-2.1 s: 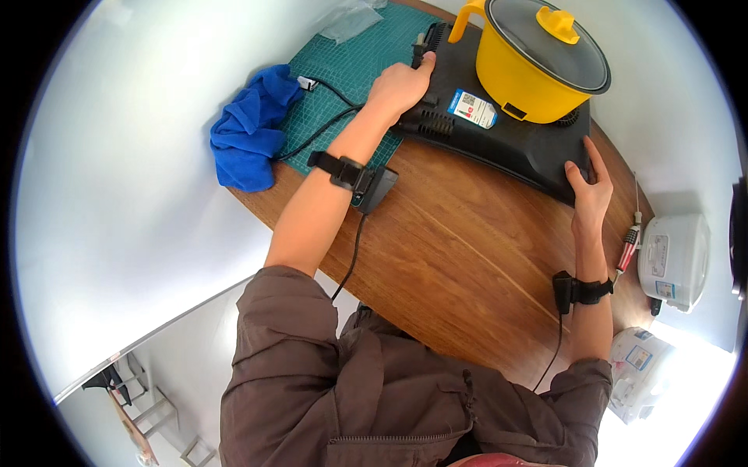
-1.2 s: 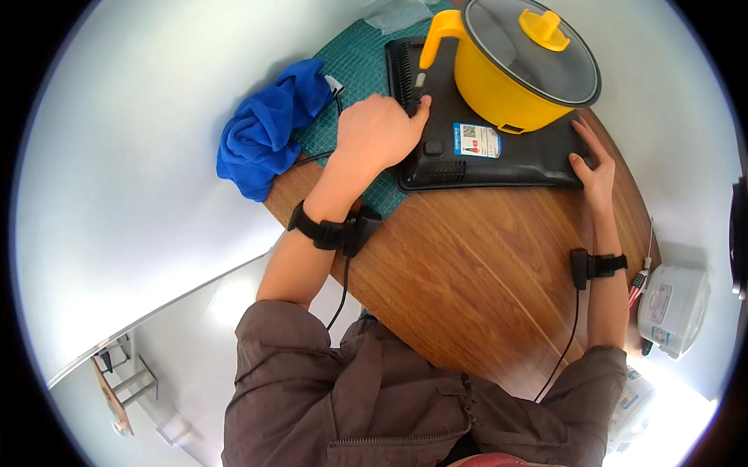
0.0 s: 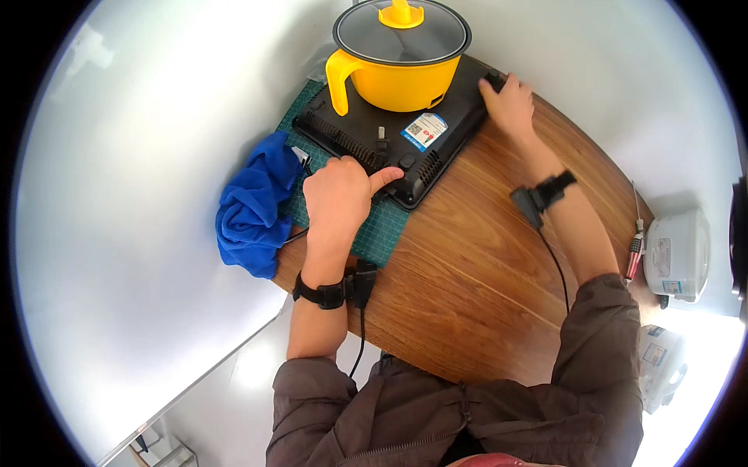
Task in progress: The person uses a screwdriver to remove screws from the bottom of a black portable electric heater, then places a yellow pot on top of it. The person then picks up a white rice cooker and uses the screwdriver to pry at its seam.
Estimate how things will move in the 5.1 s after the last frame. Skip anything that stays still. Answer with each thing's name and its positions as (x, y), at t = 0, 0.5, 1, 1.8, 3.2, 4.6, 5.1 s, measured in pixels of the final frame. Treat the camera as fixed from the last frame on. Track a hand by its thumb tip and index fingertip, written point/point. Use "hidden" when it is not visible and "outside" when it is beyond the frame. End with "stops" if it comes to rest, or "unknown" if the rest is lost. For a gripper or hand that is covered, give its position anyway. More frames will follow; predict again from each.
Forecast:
black portable electric heater: (403, 123) (399, 123) (397, 145) (407, 102) stops
yellow pot with glass lid: (401, 56) (393, 62) (395, 83) (386, 56) stops
stars-and-stripes screwdriver: (633, 259) (633, 259) (633, 259) (633, 259) (669, 252) hidden hidden
left hand: (400, 173)/(346, 185) (407, 165)/(358, 175) (404, 186)/(354, 195) (463, 156)/(461, 145) (547, 177)/(549, 186) stops
right hand: (479, 80)/(506, 80) (469, 102)/(476, 86) (478, 139)/(483, 120) (592, 248)/(586, 237) (653, 228)/(662, 219) (715, 320)/(722, 312) (724, 236)/(731, 229)

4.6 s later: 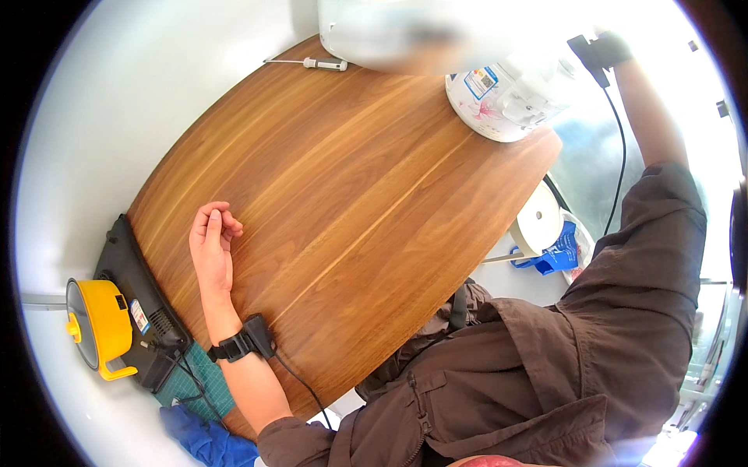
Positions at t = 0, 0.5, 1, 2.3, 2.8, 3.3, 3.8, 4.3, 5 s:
stars-and-stripes screwdriver: hidden hidden hidden hidden (149, 147) (340, 70) (311, 92) (332, 56) (347, 72)
white rice cooker: (392, 26) (392, 26) (357, 23) (239, 163) (227, 174) (229, 167) (220, 156) (202, 163) (197, 152)
left hand: (216, 211)/(225, 205) (216, 211)/(227, 205) (220, 210)/(232, 206) (187, 207)/(207, 180) (171, 221)/(197, 181) (202, 257)/(161, 221) (206, 245)/(159, 225) (229, 243)/(171, 224) (225, 222)/(175, 209)
right hand: outside outside outside (244, 34)/(216, 13) (187, 139)/(161, 117) (300, 35)/(299, 29) (275, 54)/(273, 60) (324, 2)/(310, 24) (347, 60)/(354, 34)

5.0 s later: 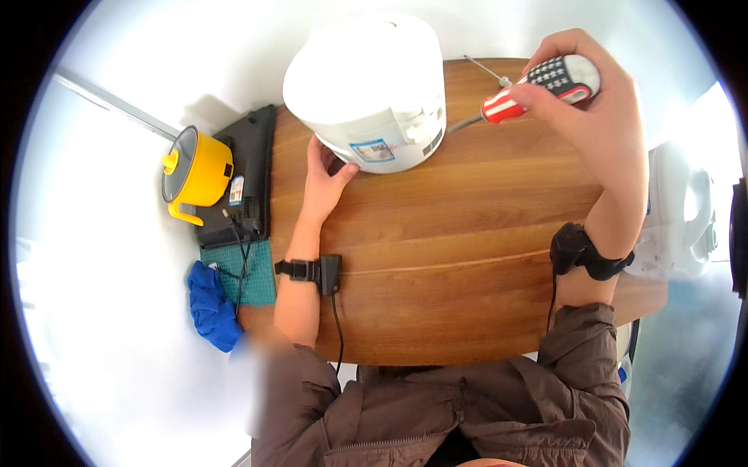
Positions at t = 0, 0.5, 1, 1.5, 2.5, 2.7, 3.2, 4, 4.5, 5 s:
stars-and-stripes screwdriver: (514, 103) (525, 109) (523, 118) (527, 140) (494, 166) (490, 166) (500, 158) (503, 149) (503, 153) (506, 142)
white rice cooker: (368, 96) (373, 93) (371, 96) (372, 94) (389, 112) (391, 113) (397, 119) (393, 115) stops
left hand: (358, 164)/(323, 128) (356, 157)/(325, 125) (355, 159)/(326, 127) (355, 161)/(327, 128) (366, 67)/(355, 36) (366, 69)/(360, 41) (362, 76)/(365, 43) (356, 75)/(357, 44) (360, 72)/(359, 41) unknown
right hand: (524, 92)/(539, 72) (559, 95)/(565, 83) (559, 116)/(576, 108) (566, 145)/(584, 142) (510, 218)/(538, 167) (503, 228)/(535, 181) (524, 219)/(544, 162) (522, 181)/(535, 144) (517, 182)/(544, 132) (545, 164)/(556, 122)

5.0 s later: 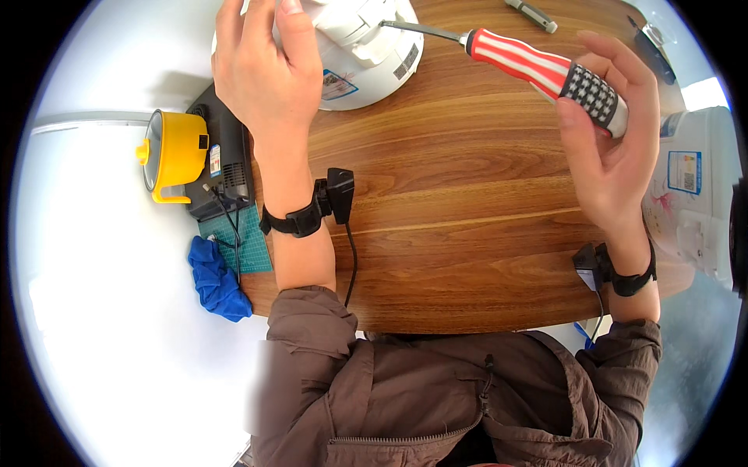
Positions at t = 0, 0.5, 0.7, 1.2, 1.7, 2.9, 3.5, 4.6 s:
stars-and-stripes screwdriver: (512, 58) (507, 60) (509, 58) (509, 58) (500, 74) (526, 48) (510, 47) (496, 64)
white rice cooker: (339, 40) (336, 39) (336, 40) (334, 39) (333, 38) (310, 35) (308, 30) (318, 24)
right hand: (573, 93)/(583, 34) (547, 100)/(567, 35) (555, 101)/(567, 46) (557, 93)/(554, 43) (519, 102)/(524, 59) (549, 67)/(554, 43) (525, 57)/(524, 46) (514, 72)/(514, 63)

